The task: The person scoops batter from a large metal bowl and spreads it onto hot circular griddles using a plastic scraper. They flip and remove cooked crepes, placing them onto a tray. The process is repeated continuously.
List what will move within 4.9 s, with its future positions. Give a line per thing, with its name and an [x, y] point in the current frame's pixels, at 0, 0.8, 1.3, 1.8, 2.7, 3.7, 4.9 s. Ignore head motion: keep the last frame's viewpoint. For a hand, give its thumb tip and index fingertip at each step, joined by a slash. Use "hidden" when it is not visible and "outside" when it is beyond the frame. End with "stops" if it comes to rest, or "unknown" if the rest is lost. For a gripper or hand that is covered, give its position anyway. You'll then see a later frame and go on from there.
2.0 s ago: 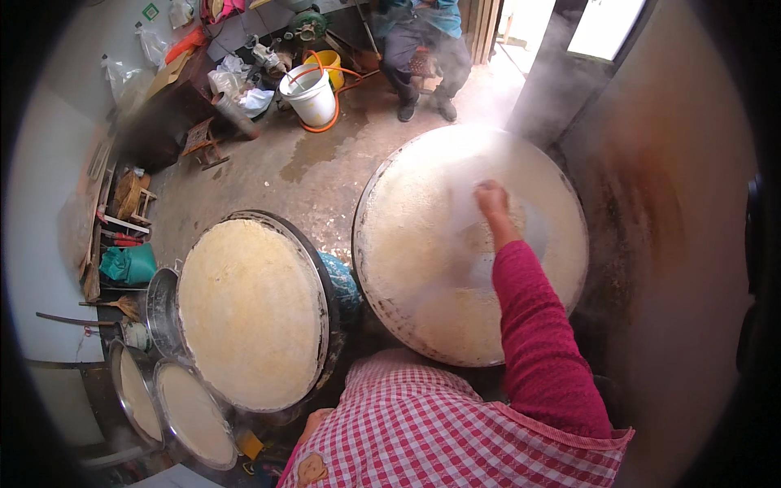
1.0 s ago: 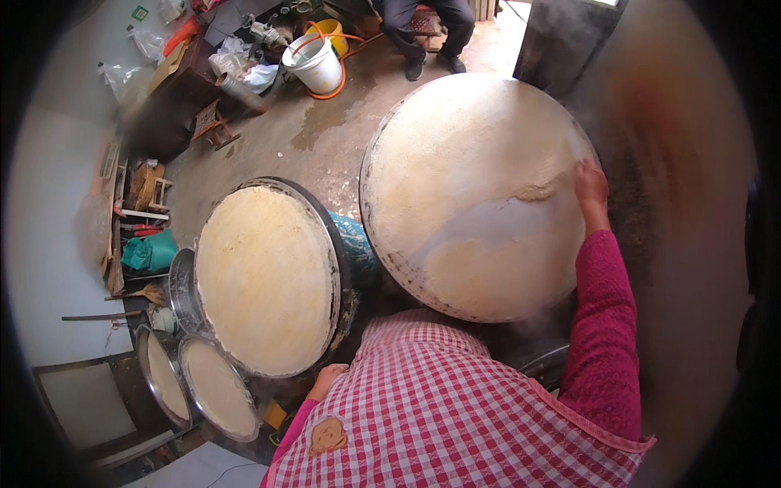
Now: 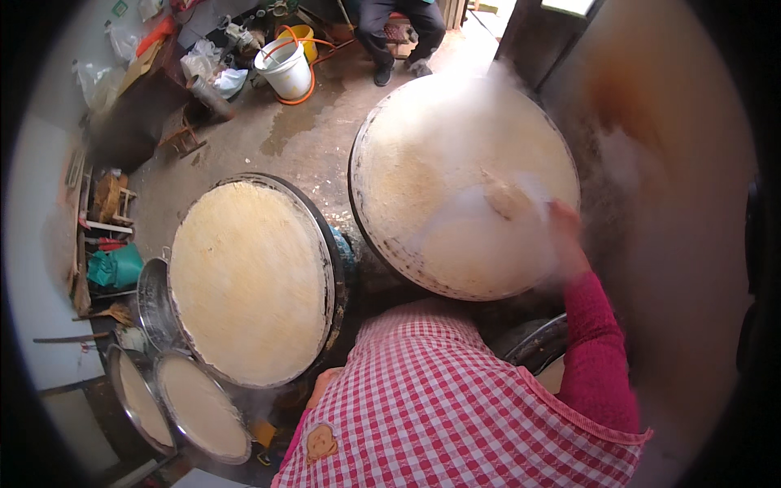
white slotted plastic scraper: [532, 193] [536, 205] [471, 215] [422, 225] [394, 240] [170, 415] [448, 191]
left hand: [337, 372]/[341, 370] [340, 376]/[344, 373] [337, 378]/[342, 375] [330, 385]/[334, 382] [330, 416]/[335, 413] [332, 430]/[338, 429] [322, 405]/[324, 403]
right hand: [551, 207]/[550, 208] [538, 220]/[539, 223] [497, 227]/[498, 228] [445, 241]/[450, 239] [426, 227]/[423, 228] [184, 409]/[181, 407] [453, 206]/[451, 205]

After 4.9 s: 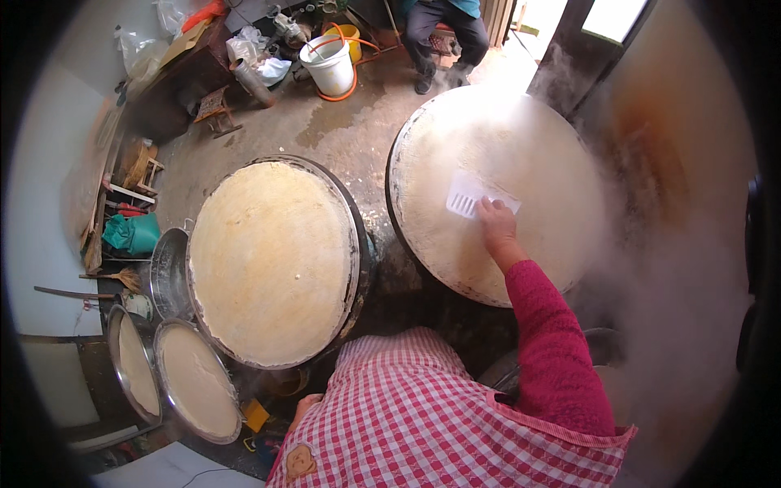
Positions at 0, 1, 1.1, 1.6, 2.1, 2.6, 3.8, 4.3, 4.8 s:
white slotted plastic scraper: [481, 196] [473, 286] [554, 237] [492, 267] [373, 317] [322, 271] [432, 464] outside outside
left hand: [323, 397]/[325, 395] [319, 380]/[321, 378] [316, 380]/[319, 378] [305, 394]/[309, 390] [297, 422]/[302, 421] [305, 434]/[307, 430] [287, 431]/[281, 419] [288, 421]/[286, 416] [276, 412]/[279, 408]
right hand: [485, 212]/[483, 210] [508, 293]/[508, 292] [557, 248]/[555, 251] [496, 302]/[495, 291] [360, 337]/[365, 333] [322, 301]/[321, 296] [420, 477]/[421, 475] outside outside

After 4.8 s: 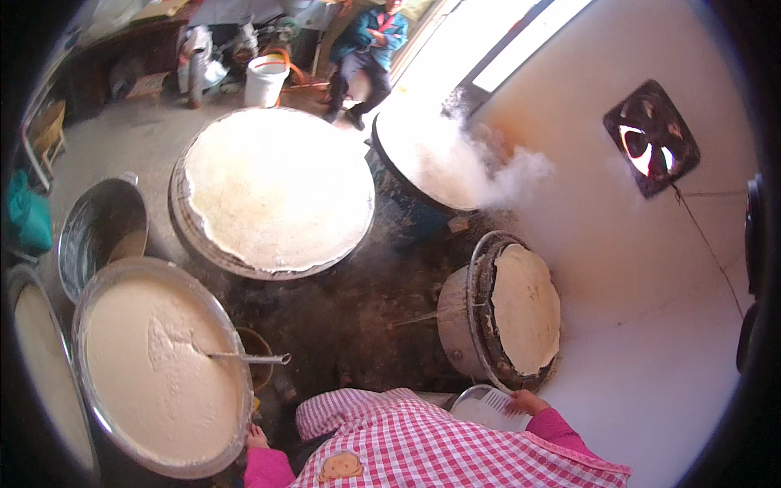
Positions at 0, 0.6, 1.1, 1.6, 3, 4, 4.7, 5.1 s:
white slotted plastic scraper: [494, 410] [479, 426] [458, 424] [448, 431] [448, 431] [448, 431] hidden hidden
yellow scraper with metal blade: hidden [283, 389] [377, 364] [544, 364] [511, 372] [524, 340] [565, 337] [497, 322]
large cooked crepe with browned spots: [526, 307] [526, 307] [526, 307] [526, 307] [526, 307] [520, 310] [535, 286] [513, 302]
left hand: [241, 428]/[242, 423] [270, 410]/[272, 408] [357, 368]/[354, 368] [458, 340]/[453, 346] [446, 309]/[443, 315] [536, 305]/[534, 303] [565, 271]/[563, 268] [541, 293]/[540, 293]
right hand: [505, 408]/[506, 406] [495, 422]/[496, 421] [466, 420]/[474, 412] [530, 373]/[530, 373] [503, 387]/[502, 390] [516, 360]/[520, 357] [550, 353]/[552, 348] [492, 336]/[491, 331]

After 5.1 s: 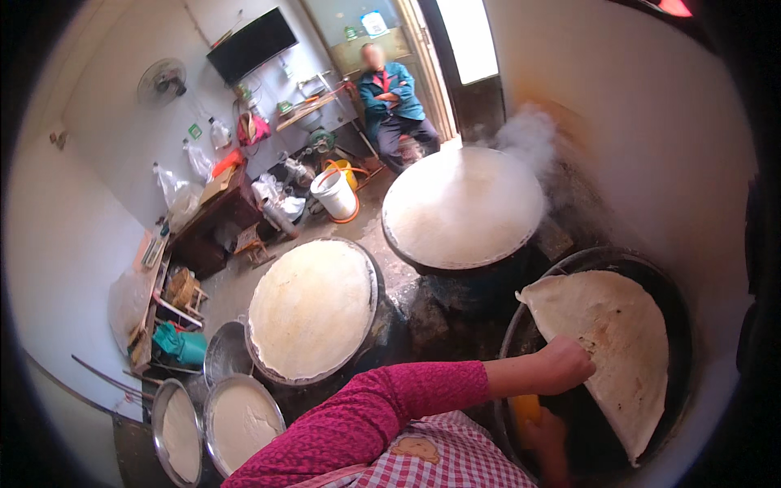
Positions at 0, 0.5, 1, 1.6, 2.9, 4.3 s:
yellow scraper with metal blade: [525, 411] [453, 470] [409, 430] [344, 434] [262, 447] [329, 447]
long-handled metal ladle: [283, 428] [283, 428] [283, 428] [283, 428] [283, 428] [279, 444]
large cooked crepe with browned spots: [607, 348] [446, 404] [313, 422] [210, 404] [196, 438] [183, 437]
left hand: [572, 375]/[570, 375] [413, 455]/[419, 453] [284, 412]/[292, 410] [143, 386]/[145, 385] [207, 471]/[210, 471] [280, 440]/[284, 444]
right hand: [532, 424]/[538, 413] [474, 471]/[497, 452] [455, 425]/[464, 411] [392, 426]/[402, 413] [307, 459]/[305, 437] [364, 457]/[368, 452]

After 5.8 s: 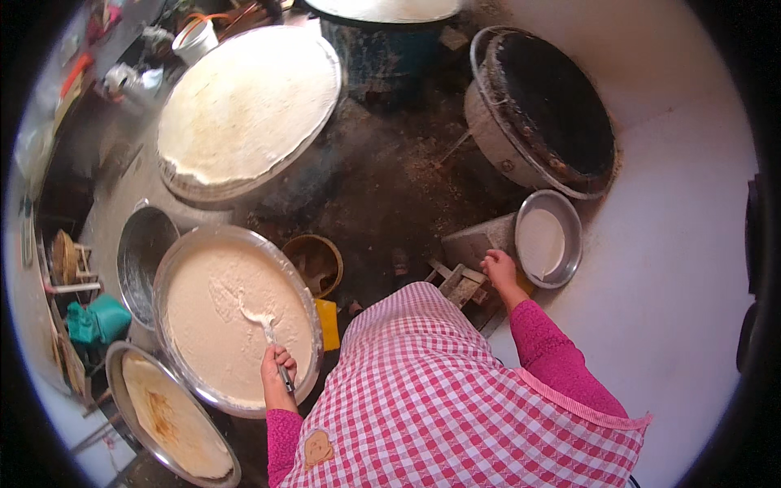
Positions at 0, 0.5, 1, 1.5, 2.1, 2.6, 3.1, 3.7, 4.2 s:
white slotted plastic scraper: [541, 242] [535, 240] [528, 249] [558, 250] [578, 222] [599, 189] [363, 160] [400, 170] [515, 152]
long-handled metal ladle: [271, 342] [270, 328] [252, 323] [252, 324] [252, 325] [266, 300] [262, 319] [223, 298] [442, 29]
left hand: [271, 343]/[274, 348] [269, 334]/[273, 338] [258, 328]/[262, 329] [256, 327]/[256, 323] [266, 335]/[258, 325] [272, 309]/[276, 313] [273, 334]/[276, 334] [236, 334]/[238, 324] [439, 32]/[443, 36]
right hand: [487, 259]/[487, 254] [517, 244]/[536, 237] [538, 248]/[537, 245] [564, 246]/[564, 244] [523, 186]/[523, 179] [547, 171]/[549, 161] [372, 148]/[357, 137] [420, 160]/[408, 155] [527, 161]/[523, 155]

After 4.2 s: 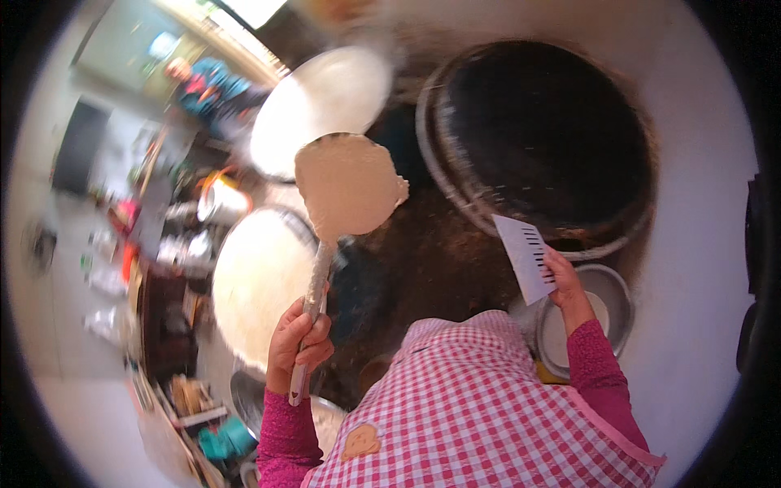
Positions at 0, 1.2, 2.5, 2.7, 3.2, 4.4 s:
white slotted plastic scraper: [525, 257] [585, 240] [544, 173] [591, 168] [569, 200] [614, 177]
long-handled metal ladle: [321, 268] [504, 160] [348, 444] hidden hidden hidden
left hand: [305, 314]/[324, 285] [500, 185]/[502, 187] [361, 417]/[369, 421] [353, 406]/[361, 410] [359, 351]/[361, 352] [416, 283]/[415, 281]
right hand: [546, 255]/[541, 243] [601, 252]/[599, 241] [556, 176]/[556, 172] [597, 174]/[599, 168] [580, 207]/[580, 200] [627, 182]/[626, 179]

